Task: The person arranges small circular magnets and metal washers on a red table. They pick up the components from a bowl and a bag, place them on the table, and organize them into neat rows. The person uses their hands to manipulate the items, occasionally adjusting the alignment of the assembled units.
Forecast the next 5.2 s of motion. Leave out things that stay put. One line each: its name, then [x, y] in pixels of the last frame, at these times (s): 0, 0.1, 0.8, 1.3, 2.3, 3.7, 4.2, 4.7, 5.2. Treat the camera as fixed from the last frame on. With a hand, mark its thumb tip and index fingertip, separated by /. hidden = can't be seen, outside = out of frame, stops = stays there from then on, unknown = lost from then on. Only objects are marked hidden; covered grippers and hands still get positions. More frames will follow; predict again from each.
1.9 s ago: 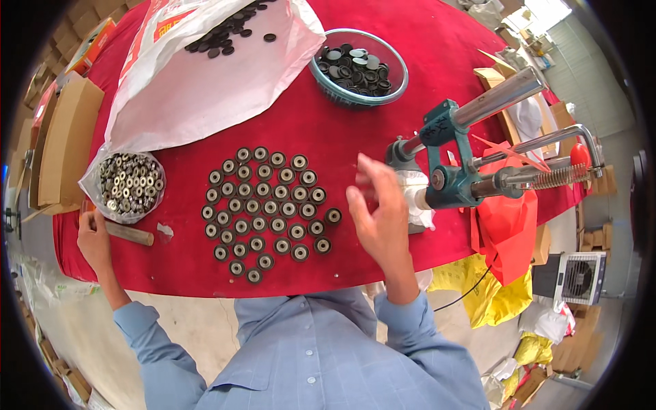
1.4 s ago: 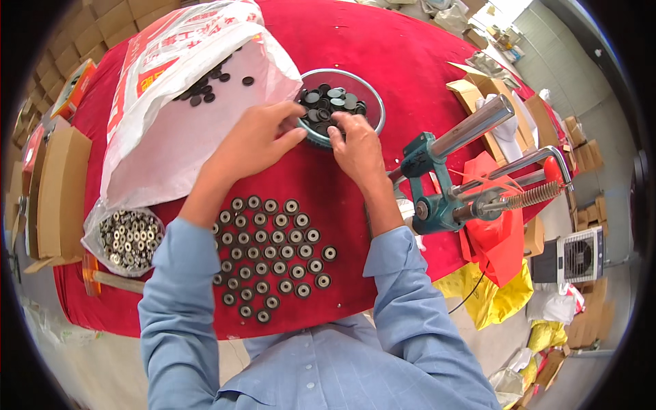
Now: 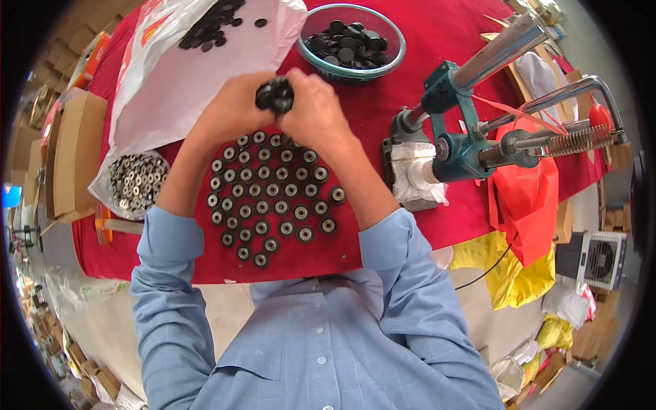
large handful of black caps: [275, 95] [254, 129] [247, 167] [251, 178] [268, 178] [268, 178] [268, 178] [268, 178] hidden
small handful of black caps: hidden hidden hidden hidden hidden hidden [327, 38] [335, 38] [265, 153]
left hand: [273, 110]/[275, 92] [251, 145]/[253, 125] [244, 180]/[245, 156] [243, 187]/[247, 163] [216, 201]/[205, 175] [249, 204]/[253, 181] [254, 206]/[254, 181] [205, 232]/[198, 218] [242, 243]/[227, 225]
right hand: [281, 110]/[289, 86] [262, 145]/[266, 120] [259, 170]/[255, 152] [266, 181]/[259, 160] [331, 47]/[350, 26] [331, 46]/[336, 36] [320, 38]/[326, 29] [332, 48]/[332, 38] [264, 157]/[258, 147]

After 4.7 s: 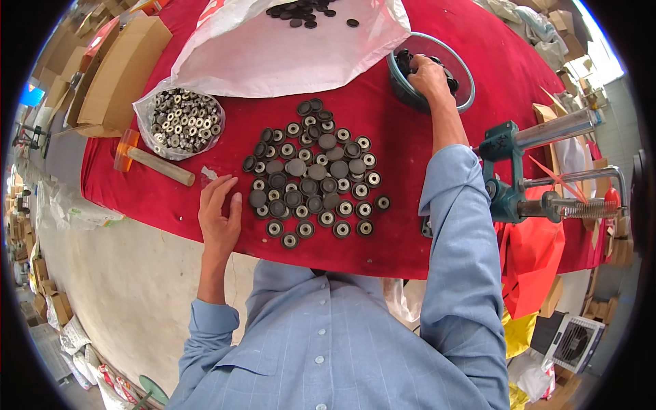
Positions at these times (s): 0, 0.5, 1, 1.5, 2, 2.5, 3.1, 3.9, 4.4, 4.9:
small handful of black caps: [413, 64] [334, 141] [314, 191] hidden hidden hidden hidden hidden hidden hidden
round black cap: hidden [273, 209] [276, 212] [277, 281] [278, 288] [280, 276] [266, 249] [286, 240] stops
round black cap: hidden hidden hidden hidden hidden hidden [381, 239] [373, 235] [364, 229] [365, 228]
left hand: [235, 195]/[234, 179] [275, 218]/[268, 195] [288, 206]/[286, 188] [274, 278]/[273, 267] [282, 284]/[277, 275] [286, 282]/[287, 263] [270, 248]/[269, 230] [288, 250]/[292, 238] [280, 255]/[293, 241] [281, 258]/[295, 242]
right hand: [408, 71]/[410, 62] [331, 144]/[330, 133] [326, 197]/[312, 179] [357, 271]/[349, 261] [319, 293]/[307, 286] [292, 299]/[285, 277] [379, 241]/[386, 223] [365, 243]/[373, 228] [361, 240]/[364, 222] [367, 255]/[364, 231]

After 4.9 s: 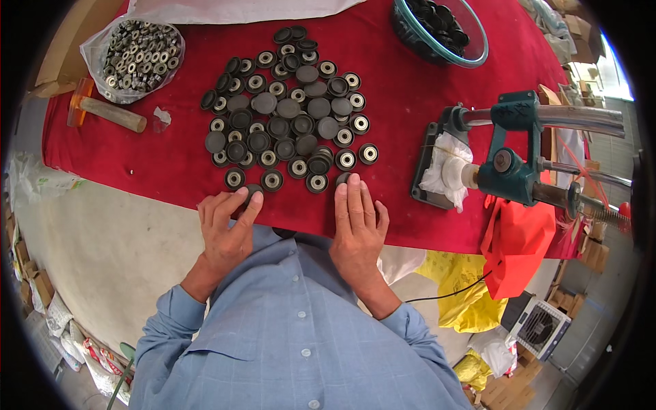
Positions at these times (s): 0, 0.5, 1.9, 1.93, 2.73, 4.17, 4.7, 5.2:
left hand: [244, 213]/[261, 195] [249, 218]/[266, 197] [255, 219]/[268, 199] [255, 219]/[267, 199] [246, 205]/[251, 181] [233, 193]/[240, 181] [224, 195]/[237, 181] [214, 155]/[213, 138]
right hand: [344, 214]/[342, 186] [350, 195]/[354, 165] [322, 200]/[322, 195] [322, 199]/[322, 195] [330, 194]/[322, 172] [380, 167]/[383, 149] [378, 177]/[371, 151] [338, 154]/[344, 130]

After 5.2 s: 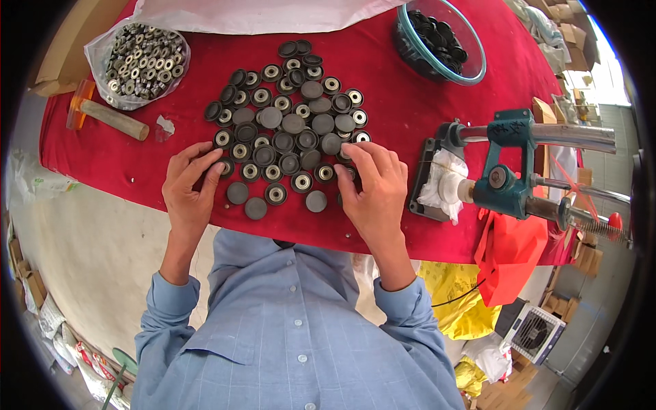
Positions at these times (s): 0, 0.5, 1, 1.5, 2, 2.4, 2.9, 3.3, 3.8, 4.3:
round black cap: [215, 152] [228, 164] [223, 166] stops
round black cap: [331, 143] [344, 140] [355, 167] [346, 174] [348, 174] hidden hidden hidden hidden hidden
round black cap: hidden hidden hidden [309, 157] [309, 157] [311, 158] [335, 173] [323, 171] [321, 173] hidden
round black cap: hidden hidden hidden hidden hidden hidden [295, 170] [264, 192] [277, 190] [276, 192]
left hand: [216, 165]/[216, 149] [226, 179]/[228, 167] [216, 186]/[224, 170] [205, 194]/[222, 167] [221, 195]/[229, 171] [282, 176]/[284, 150] [288, 177]/[291, 163] [263, 200]/[263, 187] [276, 205]/[281, 194] [264, 218]/[277, 201]
right hand: [339, 168]/[347, 145] [343, 152]/[346, 134] [359, 177]/[361, 161] [357, 202]/[349, 173] [356, 206]/[352, 174] [306, 171]/[318, 145] [332, 183]/[337, 160] [329, 189]/[324, 172] [331, 195]/[327, 171] [291, 168]/[291, 143]

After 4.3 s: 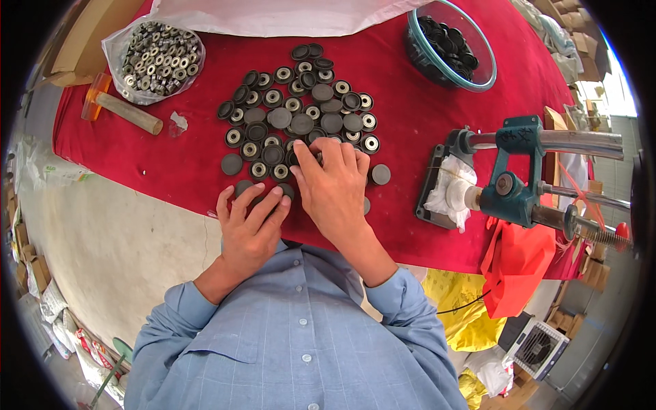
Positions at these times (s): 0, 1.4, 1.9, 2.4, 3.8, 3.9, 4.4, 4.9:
round black cap: [295, 158] [308, 182] stops
round black cap: hidden [256, 158] [254, 168] [261, 175] stops
round black cap: hidden hidden hidden hidden [317, 138] [320, 139] [323, 150] [317, 152]
left hand: [271, 216]/[285, 200] [262, 163]/[259, 145] [251, 178]/[253, 163] [258, 198]/[265, 177] [260, 207]/[272, 181] stops
right hand: [300, 168]/[300, 143] [313, 204]/[309, 190] [314, 216]/[310, 197] [331, 161]/[335, 142] [328, 155]/[331, 127] [321, 152]/[323, 126] [324, 155]/[326, 143] [324, 164]/[321, 157]

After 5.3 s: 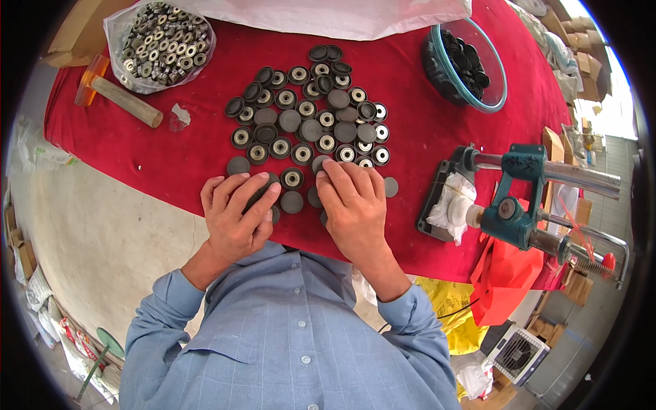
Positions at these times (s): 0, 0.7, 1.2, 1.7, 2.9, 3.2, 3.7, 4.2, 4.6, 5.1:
round black cap: [311, 130] [311, 129] [321, 136] [289, 175] [292, 184] stops
round black cap: hidden hidden hidden [345, 131] [343, 132] [339, 141] [299, 157] stops
round black cap: hidden hidden hidden hidden hidden hidden [245, 138] [256, 149] stops
round black cap: hidden hidden hidden hidden hidden hidden [366, 136] [366, 136] [364, 135] [381, 154]
left hand: [262, 211]/[276, 186] [282, 137]/[289, 116] [276, 140]/[285, 123] [266, 145]/[282, 123] [227, 149]/[227, 124] [250, 148]/[250, 122] [241, 149]/[243, 129] [251, 165]/[258, 152] [251, 179]/[259, 160] [251, 180]/[260, 160]
right hand: [325, 189]/[324, 179] [313, 149]/[315, 128] [319, 142]/[323, 128] [297, 198]/[295, 182] [344, 146]/[345, 128] [337, 150]/[343, 134] [305, 174]/[302, 152] [321, 179]/[316, 151] [366, 147]/[372, 129] [371, 166]/[384, 148]

